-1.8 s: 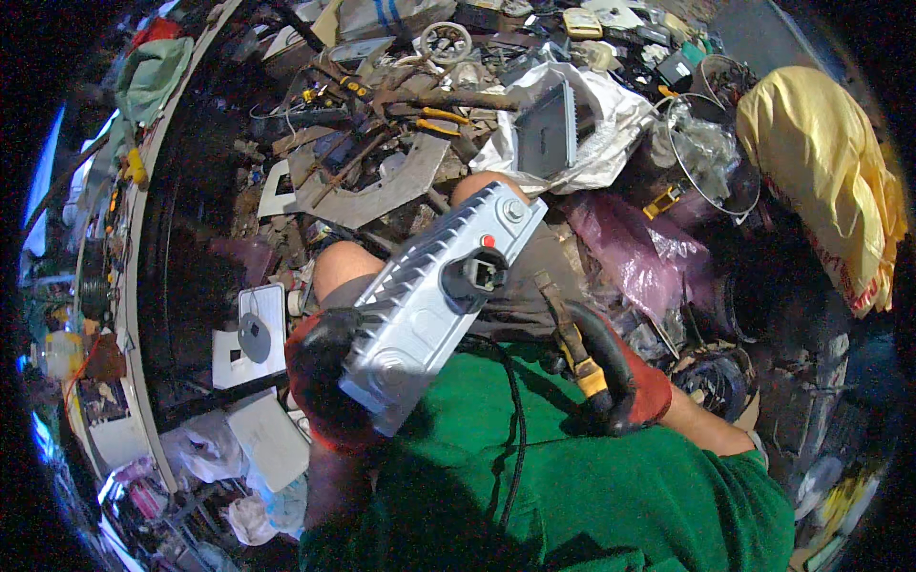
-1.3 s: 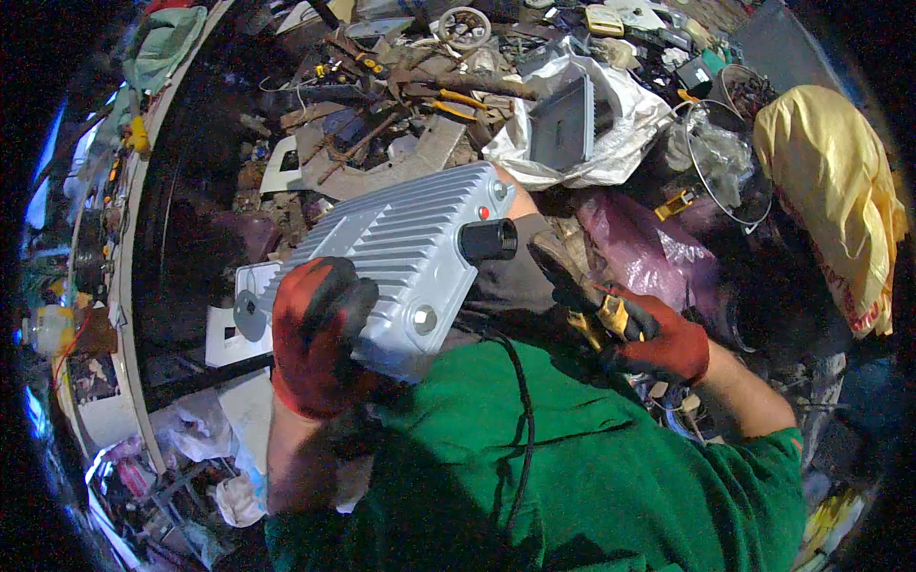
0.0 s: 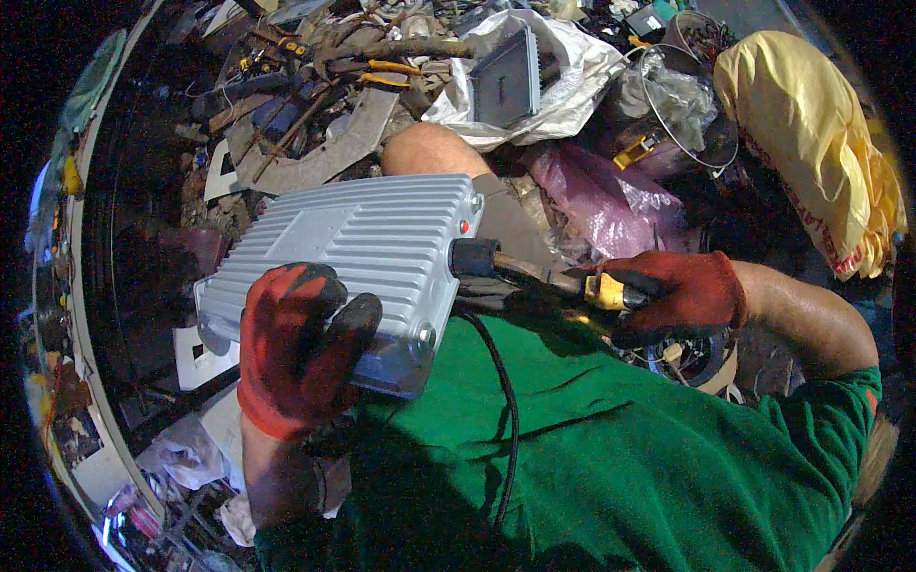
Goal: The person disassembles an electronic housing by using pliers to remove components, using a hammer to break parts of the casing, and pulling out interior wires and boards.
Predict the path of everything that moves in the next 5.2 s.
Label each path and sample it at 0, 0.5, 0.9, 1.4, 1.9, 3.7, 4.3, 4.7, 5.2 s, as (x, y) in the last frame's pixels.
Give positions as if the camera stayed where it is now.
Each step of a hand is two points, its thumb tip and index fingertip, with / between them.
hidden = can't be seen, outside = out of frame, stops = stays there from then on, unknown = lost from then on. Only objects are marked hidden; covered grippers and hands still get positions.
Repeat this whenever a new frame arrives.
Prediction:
gray ribbed electronic housing: (346, 262) (341, 267) (332, 278) (335, 267) (327, 197) (341, 285) (353, 292) (349, 285) (356, 280)
yellow-handled pliers: (572, 283) (574, 281) (577, 281) (582, 262) (575, 94) (567, 200) (596, 255) (579, 241) (584, 233)
left hand: (346, 350)/(366, 306) (391, 352)/(373, 286) (390, 349)/(388, 284) (396, 348)/(409, 281) (302, 244)/(312, 118) (367, 226)/(394, 159) (389, 252)/(417, 167) (390, 222)/(409, 170) (408, 193)/(401, 169)
right hand: (623, 339)/(573, 280) (611, 348)/(562, 298) (625, 325)/(600, 299) (634, 303)/(605, 266) (646, 87)/(584, 24) (618, 194)/(572, 150) (643, 304)/(592, 268) (638, 261)/(579, 230) (647, 265)/(596, 215)

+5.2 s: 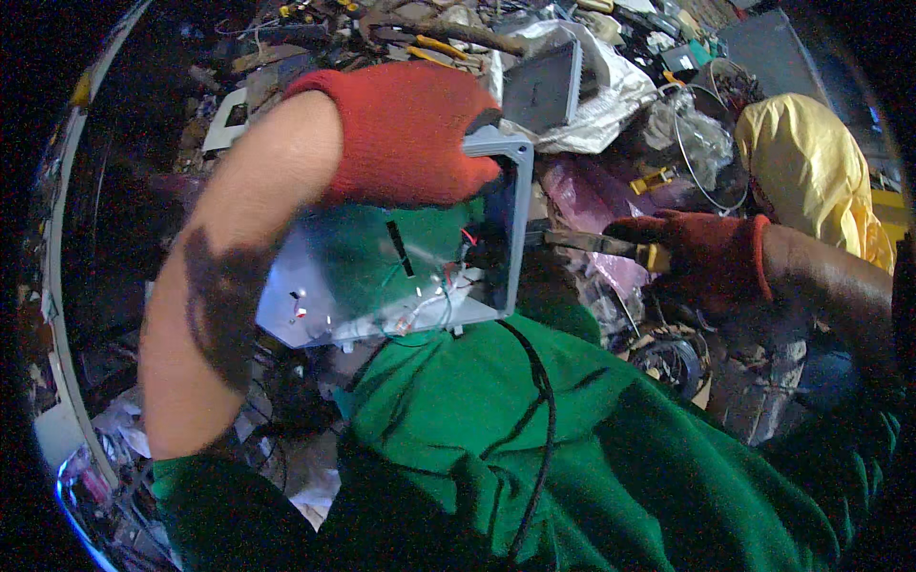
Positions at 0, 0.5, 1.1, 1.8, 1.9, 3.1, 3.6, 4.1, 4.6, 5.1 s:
gray ribbed electronic housing: (394, 250) (387, 256) (402, 262) (375, 207) (369, 209) (295, 196) (319, 248) (317, 197) (298, 167) (359, 296)
yellow-handled pliers: (615, 247) (604, 240) (611, 255) (573, 148) (566, 145) (548, 112) (574, 204) (527, 135) (495, 62) (568, 225)
left hand: (477, 169)/(467, 143) (557, 178)/(474, 136) (574, 192)/(493, 151) (428, 72)/(451, 68) (426, 69)/(443, 70) (350, 225)/(281, 140) (370, 260)/(331, 103) (381, 93)/(329, 32) (275, 60)/(289, 51) (372, 387)/(317, 325)
right hand: (670, 287)/(627, 233) (647, 267)/(631, 244) (650, 290)/(627, 257) (610, 159)/(594, 110) (606, 150)/(589, 101) (608, 137)/(582, 83) (622, 230)/(614, 203) (589, 155)/(564, 104) (533, 56)/(496, 11) (610, 221)/(584, 163)

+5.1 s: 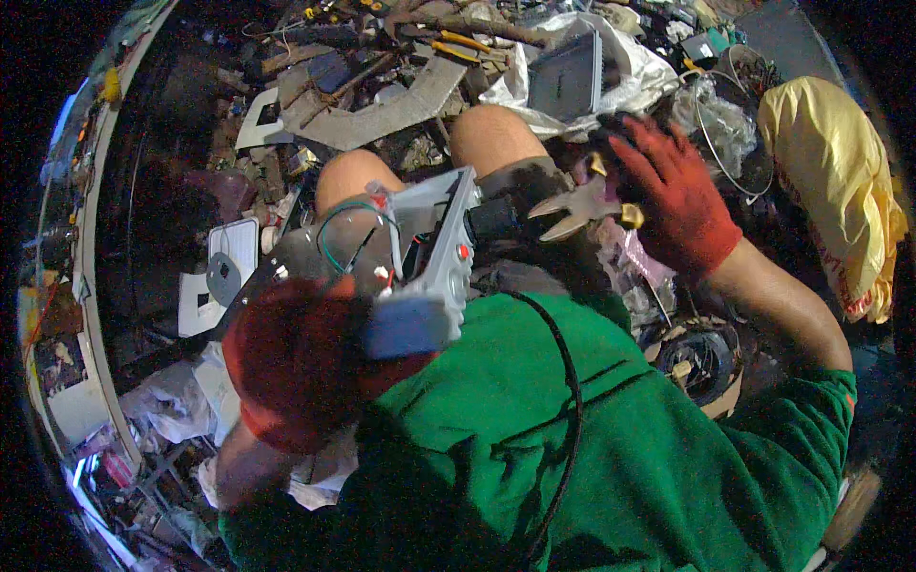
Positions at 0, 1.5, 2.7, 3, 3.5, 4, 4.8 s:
gray ribbed electronic housing: (394, 265) (387, 214) (416, 216) (424, 210) stops
yellow-handled pliers: (594, 203) (588, 251) (598, 261) (606, 258) (612, 261) (619, 262) (616, 267)
left hand: (404, 354)/(353, 289) (420, 324)/(426, 314) (309, 191)/(296, 177) (325, 184)/(319, 171) (331, 187)/(323, 166) (338, 197)/(324, 167) (320, 179)/(310, 147)
right hand: (634, 200)/(605, 143) (657, 263)/(623, 247) (657, 286)/(614, 256) (662, 271)/(625, 254) (700, 262)/(643, 263) (685, 291)/(653, 276) (647, 310)/(636, 294)

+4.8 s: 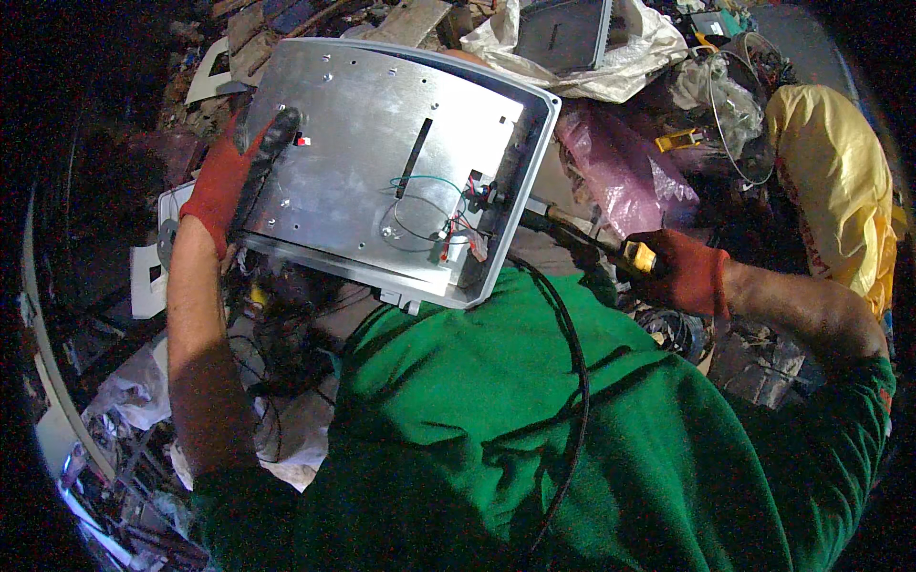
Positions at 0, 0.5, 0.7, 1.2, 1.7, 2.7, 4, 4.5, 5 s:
gray ribbed electronic housing: (389, 164) (391, 165) (393, 162) (395, 120) (353, 137) (354, 128) (377, 129) stops
yellow-handled pliers: (607, 245) (615, 242) (608, 231) (625, 116) (610, 130) (604, 117) (610, 203) (624, 186) (627, 172)
left hand: (264, 136)/(254, 99) (265, 142)/(261, 111) (267, 126)/(254, 107) (257, 129)/(273, 133) (243, 170)/(232, 152) (391, 249)/(378, 202) (394, 270)/(407, 253) (422, 271)/(410, 250) (420, 278)/(418, 250)
right hand: (638, 296)/(627, 276) (648, 297)/(633, 274) (646, 277)/(628, 251) (676, 138)/(663, 87) (657, 151)/(655, 96) (665, 152)/(658, 88) (685, 225)/(648, 195) (686, 209)/(655, 181) (672, 226)/(642, 192)

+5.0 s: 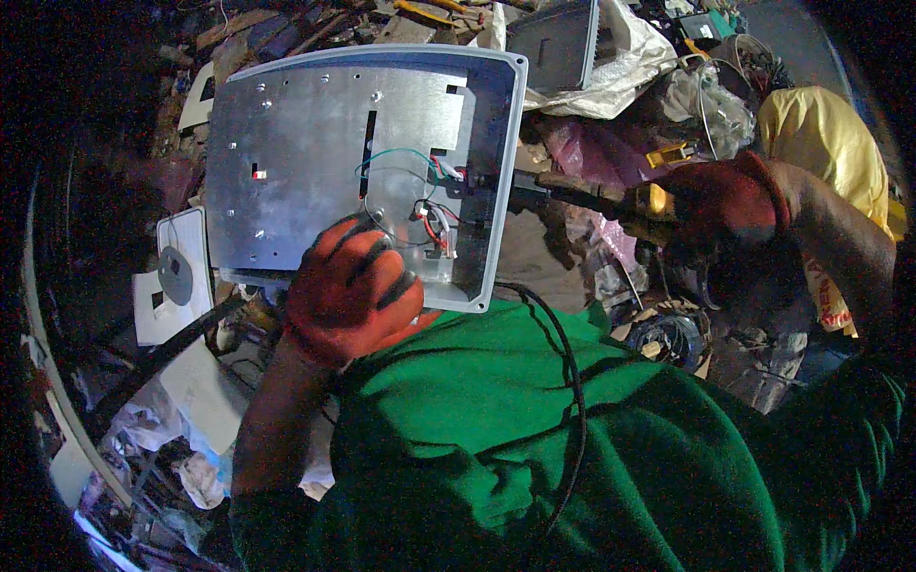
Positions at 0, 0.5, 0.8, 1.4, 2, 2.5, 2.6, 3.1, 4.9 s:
gray ribbed electronic housing: (365, 174) (364, 176) (370, 176) (371, 164) (388, 116) (365, 129) (359, 130) (367, 127) (365, 138)
yellow-handled pliers: (615, 203) (622, 207) (614, 215) (610, 228) (604, 129) (601, 166) (603, 167) (629, 144) (599, 159)
left hand: (415, 318)/(411, 294) (416, 327)/(403, 293) (212, 203)/(172, 174) (209, 180)/(206, 157) (228, 131)/(235, 135) (239, 166)/(213, 145) (239, 165)/(212, 146) (245, 152)/(217, 136) (242, 174)/(215, 140)
right hand: (660, 256)/(630, 222) (652, 264)/(623, 223) (651, 282)/(624, 234) (656, 279)/(640, 254) (615, 153)/(629, 106) (615, 213)/(595, 179) (619, 217)/(597, 178) (683, 191)/(630, 156) (621, 194)/(626, 131)

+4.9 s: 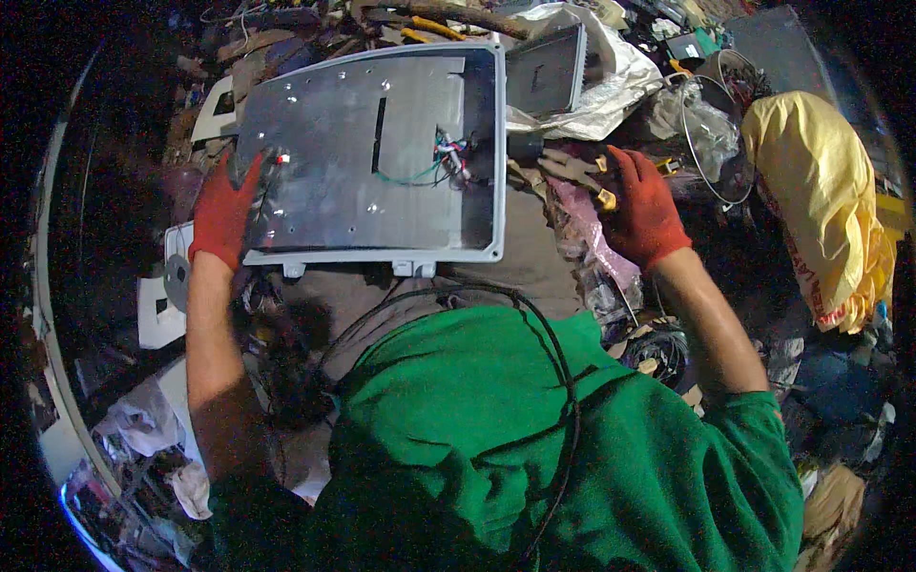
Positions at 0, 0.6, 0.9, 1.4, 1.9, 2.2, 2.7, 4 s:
gray ribbed electronic housing: (372, 157) (389, 153) (396, 157) (407, 163) (387, 146) (388, 133) (380, 148) (402, 146)
yellow-handled pliers: (587, 177) (625, 186) (638, 175) (635, 197) (605, 174) (584, 150) (599, 201) (634, 217)
left hand: (256, 183)/(233, 148) (273, 155)/(249, 135) (273, 160)/(242, 138) (276, 152)/(241, 135) (273, 148)/(238, 135) (282, 157)/(260, 127) (259, 161)/(237, 132) (282, 119)/(254, 101)
right hand: (608, 209)/(611, 149) (667, 230)/(634, 201) (662, 238)/(636, 199) (661, 239)/(640, 203) (635, 195)/(626, 153) (579, 161)/(594, 133) (607, 242)/(589, 203) (713, 292)/(653, 244)

